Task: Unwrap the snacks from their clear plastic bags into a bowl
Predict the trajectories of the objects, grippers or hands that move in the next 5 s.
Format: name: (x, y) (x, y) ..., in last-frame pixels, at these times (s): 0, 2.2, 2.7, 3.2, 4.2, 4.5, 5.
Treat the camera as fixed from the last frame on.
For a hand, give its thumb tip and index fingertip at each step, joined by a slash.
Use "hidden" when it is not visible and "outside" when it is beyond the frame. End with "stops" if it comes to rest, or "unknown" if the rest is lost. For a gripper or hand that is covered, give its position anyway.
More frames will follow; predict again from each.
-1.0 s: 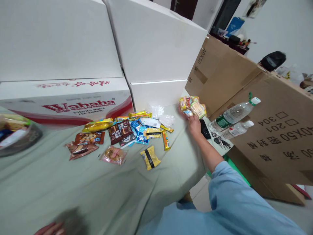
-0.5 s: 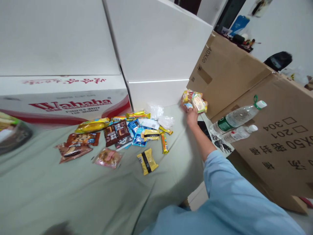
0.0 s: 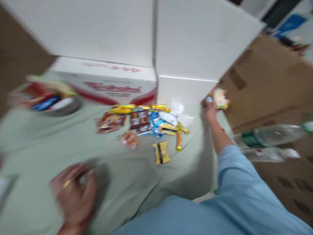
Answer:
clear plastic bowl: (51, 101) (110, 113) (83, 126) (47, 145) stops
bunch of assorted snack packets: (45, 95) (116, 121) (131, 123) stops
thin clear plastic bag: (185, 120) (185, 120) (185, 120) (185, 120) (165, 151) (154, 152) (116, 180)
crumpled clear plastic bag: hidden hidden hidden hidden (171, 156) (171, 157) (182, 123)
left hand: (95, 169)/(95, 159) (90, 121)/(88, 115) unknown
right hand: (208, 106)/(207, 104) (207, 158)/(204, 155) (207, 158)/(203, 155) unknown

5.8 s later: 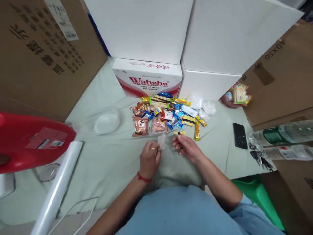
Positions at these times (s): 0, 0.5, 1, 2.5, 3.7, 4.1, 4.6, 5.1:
thin clear plastic bag: (163, 141) (165, 144) (171, 149) (170, 141) (167, 147) (170, 145) (170, 155) (167, 155)
left hand: (159, 148)/(161, 149) (160, 152)/(165, 149) (166, 149)/(165, 151) (157, 143)/(156, 144) (153, 142)/(151, 148) (146, 142)/(146, 149) (155, 150)/(155, 152) (154, 151)/(151, 146)
right hand: (177, 136)/(174, 141) (170, 143)/(170, 144) (176, 147)/(177, 148) (179, 138)/(180, 141) (186, 146)/(187, 142) (198, 144)/(198, 143) (167, 144)/(165, 139) (162, 145)/(159, 146)

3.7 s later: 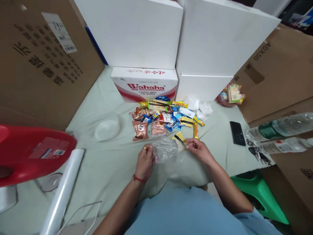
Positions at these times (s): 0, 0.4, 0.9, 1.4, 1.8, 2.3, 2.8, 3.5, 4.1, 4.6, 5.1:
thin clear plastic bag: (168, 149) (170, 148) (171, 157) (167, 158) (168, 158) (167, 153) (167, 151) (171, 150) (171, 148) (167, 149) (163, 144)
left hand: (154, 145)/(152, 151) (147, 146)/(147, 152) (156, 153)/(156, 155) (155, 154)/(152, 149) (154, 150)/(155, 153) (150, 146)/(149, 149) (150, 145)/(151, 149) (148, 145)/(148, 148) (149, 144)/(149, 145) (141, 142)/(143, 142) (139, 142)/(140, 140)
right hand: (186, 147)/(186, 143) (197, 144)/(197, 143) (167, 146)/(165, 141) (162, 148)/(160, 149) (164, 144)/(163, 145) (170, 140)/(170, 140) (175, 141)/(175, 141) (192, 132)/(191, 130) (194, 141)/(192, 139) (192, 140)/(193, 140) (194, 140)/(195, 139)

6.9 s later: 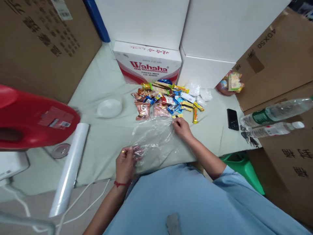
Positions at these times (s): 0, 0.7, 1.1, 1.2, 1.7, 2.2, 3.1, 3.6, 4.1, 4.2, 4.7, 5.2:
brown snack packet: (143, 110) (143, 110) (143, 110) (143, 110) (143, 110) (143, 110) (143, 110) (143, 110) (143, 110) (143, 110) (148, 109) (172, 134)
yellow snack packet with black stripe: (177, 117) (177, 117) (177, 117) (177, 117) (177, 117) (178, 123) (191, 105) stops
thin clear plastic bag: (154, 138) (164, 139) (165, 140) (169, 136) (169, 136) (169, 144) (169, 141) (171, 138) (172, 148) stops
left hand: (134, 146)/(135, 150) (147, 126)/(146, 127) (138, 125)/(134, 124) (140, 128)/(136, 125) (157, 131)/(157, 127) (157, 147)/(156, 133) (154, 142)/(154, 132) (150, 130)/(151, 127) (156, 136)/(154, 126) stops
right hand: (172, 122)/(172, 124) (178, 124)/(180, 127) (186, 123)/(186, 129) (190, 119)/(190, 125) (185, 121)/(184, 128) (180, 124)/(182, 123) (181, 127)/(179, 122) (154, 164)/(148, 158) (162, 138)/(158, 138) (159, 121)/(155, 121) (150, 111)/(144, 104) (168, 131)/(167, 124)

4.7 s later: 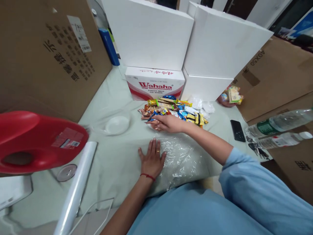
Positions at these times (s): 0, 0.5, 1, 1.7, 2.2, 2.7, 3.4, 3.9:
brown snack packet: (156, 124) (179, 149) (177, 152) (175, 151) (175, 151) (175, 151) (176, 151) (173, 150)
thin clear plastic bag: (179, 161) (180, 162) (179, 161) (174, 158) (171, 146) (167, 146) (169, 145) (169, 149)
left hand: (164, 152)/(161, 140) (165, 151)/(161, 139) (163, 151)/(162, 139) (157, 173)/(161, 171) (152, 144)/(153, 148) (146, 146)/(142, 143) (168, 156)/(174, 148) (153, 154)/(159, 153)
right hand: (159, 126)/(152, 120) (175, 146)/(174, 138) (178, 154)/(170, 151) (199, 166)/(194, 167) (190, 136)/(188, 136) (175, 143)/(172, 144) (174, 134)/(171, 128) (174, 157)/(165, 154)

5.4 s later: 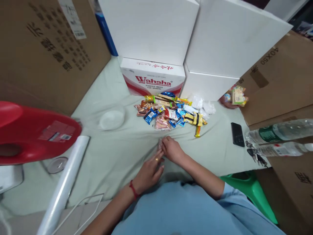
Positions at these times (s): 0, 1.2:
clear plastic bowl: (109, 119) (164, 152)
brown snack packet: (163, 146) (172, 149)
thin clear plastic bag: (161, 145) (171, 148)
left hand: (161, 165)/(166, 155) (162, 168)/(166, 169)
right hand: (161, 145)/(161, 145) (175, 141)/(171, 141)

